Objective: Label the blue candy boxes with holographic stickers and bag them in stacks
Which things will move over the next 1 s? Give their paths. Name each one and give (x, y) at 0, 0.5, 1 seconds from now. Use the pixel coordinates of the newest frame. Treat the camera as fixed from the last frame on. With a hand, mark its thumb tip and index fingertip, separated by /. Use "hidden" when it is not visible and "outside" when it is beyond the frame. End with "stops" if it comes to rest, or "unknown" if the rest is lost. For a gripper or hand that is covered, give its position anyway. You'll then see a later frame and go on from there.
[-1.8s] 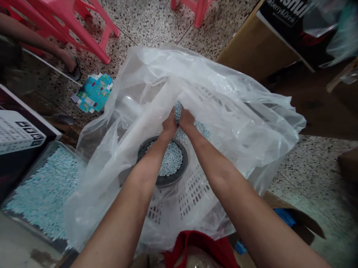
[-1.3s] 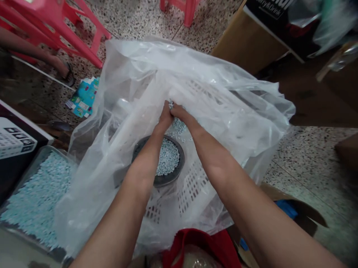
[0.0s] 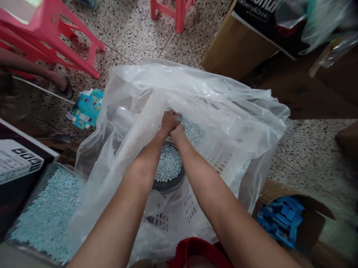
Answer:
heap of small pale blue candies: (187, 128) (182, 125) (179, 125)
left hand: (179, 121)/(180, 116) (182, 126)/(183, 123) (168, 138)/(168, 131)

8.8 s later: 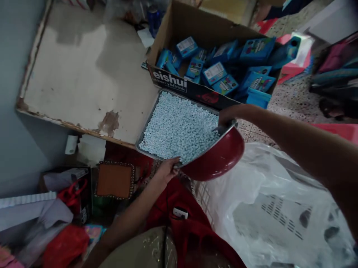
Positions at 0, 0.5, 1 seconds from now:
steel bowl with red outside: hidden (222, 158) (201, 110)

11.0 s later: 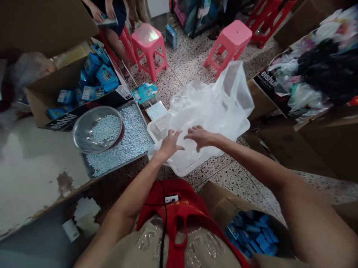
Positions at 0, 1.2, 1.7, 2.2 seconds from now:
steel bowl with red outside: (98, 130) (98, 130) (92, 147) (52, 173)
large translucent plastic bag: (206, 115) (200, 130) stops
heap of small pale blue candies: (106, 130) (106, 130) (96, 144) (56, 170)
left hand: (182, 150)/(183, 137) (99, 139)/(99, 136) (78, 168)/(81, 169) (50, 191)/(51, 192)
right hand: (197, 148)/(186, 137) (144, 138)/(147, 137) (103, 143)/(109, 142) (69, 158)/(69, 155)

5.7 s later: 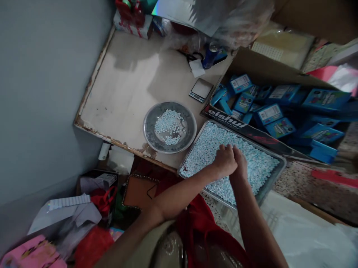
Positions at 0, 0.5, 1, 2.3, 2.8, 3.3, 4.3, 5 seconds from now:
steel bowl with red outside: (169, 127) (170, 127) (178, 120) (198, 121) (205, 124) stops
heap of small pale blue candies: (169, 126) (170, 125) (179, 135) (201, 138) (204, 137) (199, 141) (196, 142) (202, 142)
left hand: (231, 158)/(234, 149) (168, 144)/(169, 146) (173, 154)/(172, 148) (192, 156)/(187, 146) (194, 159)/(190, 151) unknown

